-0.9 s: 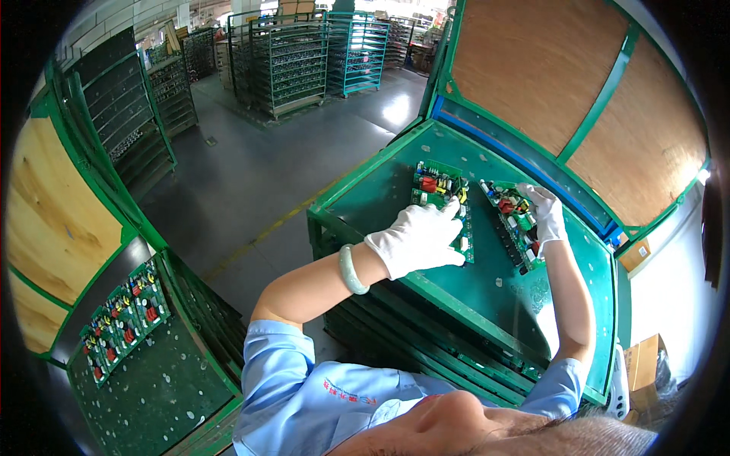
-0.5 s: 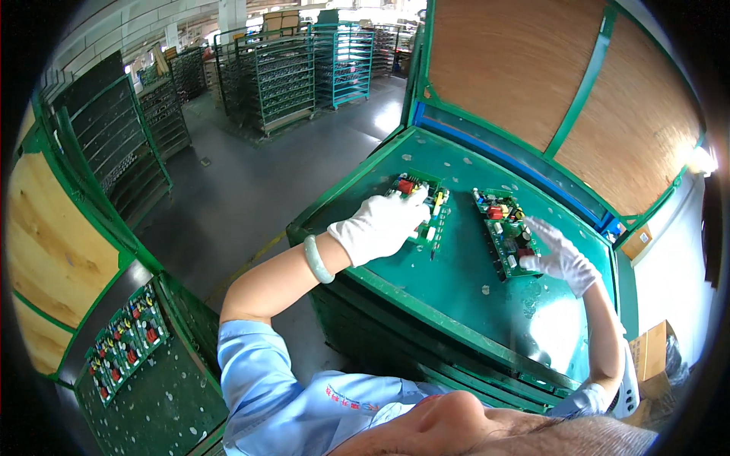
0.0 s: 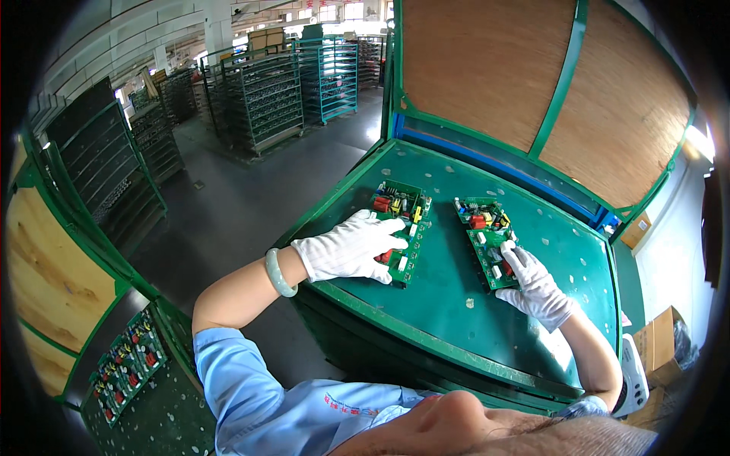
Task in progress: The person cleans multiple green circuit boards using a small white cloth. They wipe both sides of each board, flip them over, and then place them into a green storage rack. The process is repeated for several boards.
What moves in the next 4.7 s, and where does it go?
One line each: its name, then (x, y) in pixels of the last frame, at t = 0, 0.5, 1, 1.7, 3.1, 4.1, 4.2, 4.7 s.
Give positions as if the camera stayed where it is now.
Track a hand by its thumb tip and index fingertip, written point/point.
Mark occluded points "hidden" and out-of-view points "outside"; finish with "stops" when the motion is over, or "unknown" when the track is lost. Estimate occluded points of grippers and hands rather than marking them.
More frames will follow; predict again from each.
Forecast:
green circuit board: (395, 231) (406, 194) (405, 161) (402, 162) stops
green circuit board: (490, 241) (491, 242) (492, 241) (492, 241) (444, 175) stops
left hand: (386, 280)/(402, 242) (393, 227)/(405, 200) (391, 175)/(398, 165) (388, 174)/(394, 160) (415, 247)/(411, 244) (416, 242)/(411, 241) (417, 244)/(409, 241) (456, 235)/(454, 212)
right hand: (499, 299)/(505, 249) (498, 298)/(505, 248) (494, 293)/(503, 249) (498, 295)/(502, 252) (437, 206)/(445, 187) (447, 214)/(446, 178) (465, 233)/(452, 194) (525, 326)/(523, 290)

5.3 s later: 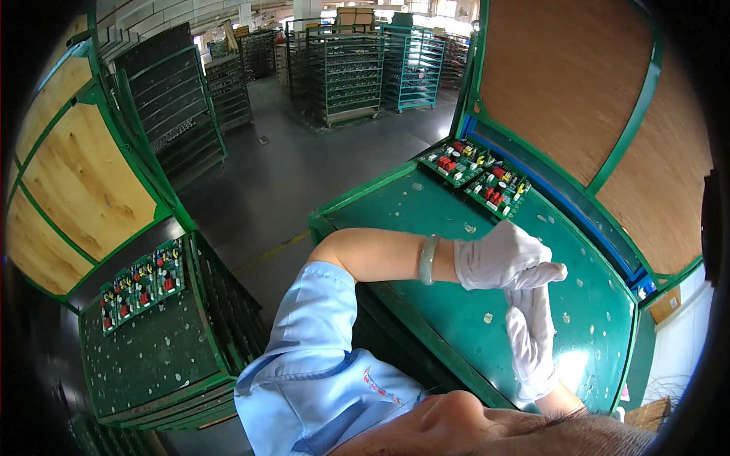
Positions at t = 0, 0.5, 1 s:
left hand: (554, 274)/(535, 268) (566, 250)/(531, 248) (532, 343)/(506, 326)
right hand: (510, 311)/(537, 259) (503, 338)/(503, 302) (457, 388)/(456, 348)

